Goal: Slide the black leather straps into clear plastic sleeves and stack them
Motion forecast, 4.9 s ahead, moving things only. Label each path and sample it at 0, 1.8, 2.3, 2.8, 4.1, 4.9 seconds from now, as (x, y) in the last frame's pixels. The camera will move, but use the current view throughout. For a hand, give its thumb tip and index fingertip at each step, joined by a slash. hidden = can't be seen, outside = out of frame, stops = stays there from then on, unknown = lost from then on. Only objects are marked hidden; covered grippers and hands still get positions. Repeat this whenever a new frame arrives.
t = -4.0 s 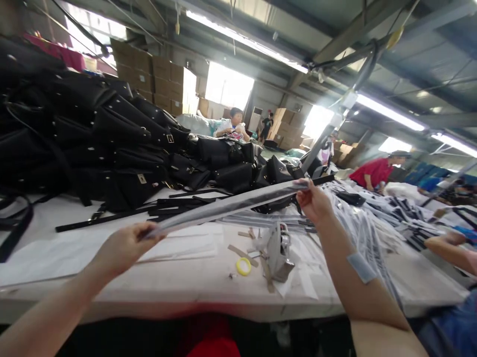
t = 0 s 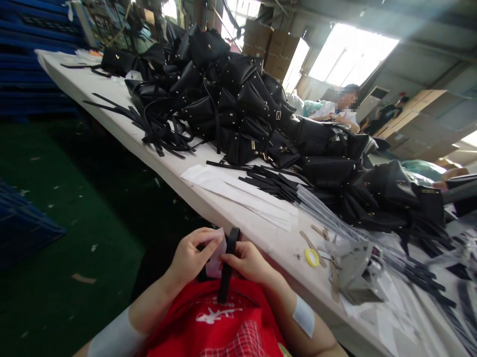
black leather strap: (231, 248) (242, 226) (268, 211) (257, 215) (266, 209) (251, 236)
clear plastic sleeve: (216, 254) hidden hidden hidden (235, 238) (239, 255)
right hand: (219, 258)/(220, 262) (237, 232)/(225, 230) (272, 206)/(257, 195) (258, 200)/(251, 195) (323, 154)/(293, 161) (281, 180)/(252, 189)

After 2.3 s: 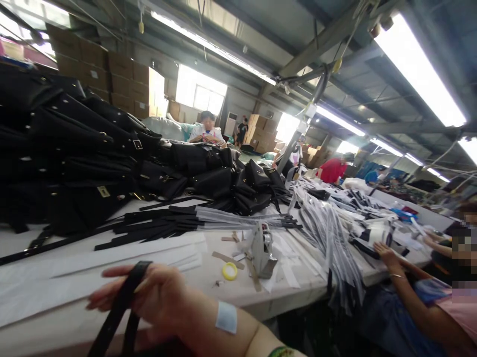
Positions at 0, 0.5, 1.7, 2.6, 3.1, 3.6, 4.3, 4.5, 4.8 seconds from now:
black leather strap: (128, 290) (100, 318) (117, 295) outside (80, 321) (208, 211) hidden hidden hidden
clear plastic sleeve: hidden hidden outside outside outside (209, 214) hidden hidden hidden
right hand: (127, 282)/(101, 279) (88, 297)/(83, 292) (158, 191)/(132, 210) (100, 253)/(59, 292) outside (274, 223)/(274, 220) (230, 259)/(226, 261) (227, 270)/(225, 273) (224, 271)/(224, 277)

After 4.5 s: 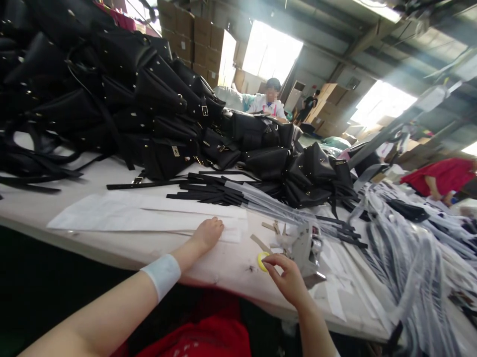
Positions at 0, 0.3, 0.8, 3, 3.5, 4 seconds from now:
black leather strap: hidden hidden hidden (43, 185) (131, 323) (170, 289)
clear plastic sleeve: (183, 229) (180, 231) (139, 308) (35, 243) outside (60, 350)
left hand: (219, 230)/(222, 234) (217, 228)/(219, 233) (166, 276)/(162, 281) (38, 221)/(30, 228) outside (60, 336)/(37, 346)
right hand: (265, 264)/(262, 265) (263, 265)/(260, 270) (156, 309)/(171, 322) unknown

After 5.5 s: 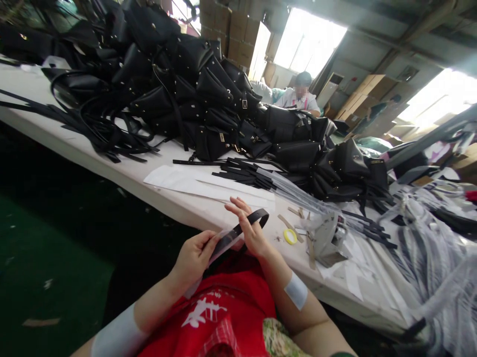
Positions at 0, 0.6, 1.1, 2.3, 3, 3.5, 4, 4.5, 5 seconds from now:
black leather strap: (250, 220) (236, 218) (238, 204) (292, 176) hidden hidden hidden hidden hidden
clear plastic sleeve: (212, 258) (211, 254) (212, 231) (294, 177) hidden hidden hidden hidden hidden
clear plastic sleeve: hidden hidden hidden hidden (226, 198) (226, 198) (221, 201) (197, 228) (192, 253)
left hand: (218, 238)/(220, 248) (217, 231)/(218, 240) (217, 211)/(220, 218) (241, 158)/(239, 155) (255, 205)/(257, 207) (260, 207)/(257, 203) (257, 203)/(253, 207) (215, 226)/(215, 231) (185, 246)/(190, 244)
right hand: (249, 210)/(233, 205) (255, 190)/(245, 188) (277, 156)/(258, 161) (419, 187)/(403, 190) (349, 230)/(344, 231) (329, 231)/(324, 231) unknown

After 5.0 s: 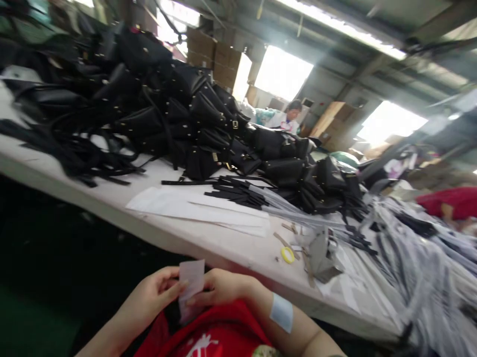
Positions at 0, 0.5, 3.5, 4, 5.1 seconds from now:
clear plastic sleeve: (191, 288) (199, 280) (232, 282) (226, 279) hidden
left hand: (188, 283)/(190, 278) (195, 274)/(193, 278) (214, 261)/(211, 263) (212, 255)/(202, 267) unknown
right hand: (189, 310)/(187, 309) (200, 304)/(201, 305) (231, 285)/(236, 300) (225, 281)/(226, 295) (131, 183)/(131, 175)

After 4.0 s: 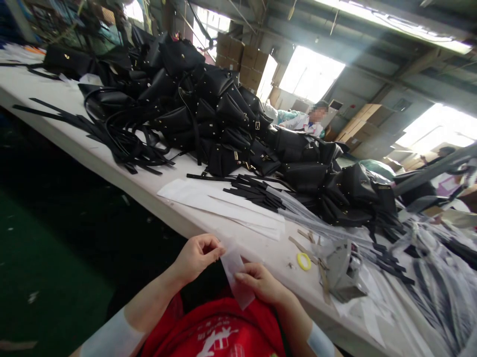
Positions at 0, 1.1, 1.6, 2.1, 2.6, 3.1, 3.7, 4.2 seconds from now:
black leather strap: hidden (131, 148) (178, 181) (232, 219) (249, 217) (257, 228) (268, 232) (251, 240)
clear plastic sleeve: (237, 275) hidden hidden (197, 277) (214, 302) (201, 291) (201, 288) (219, 279)
right hand: (237, 276)/(236, 290) (161, 173)/(162, 166) unknown

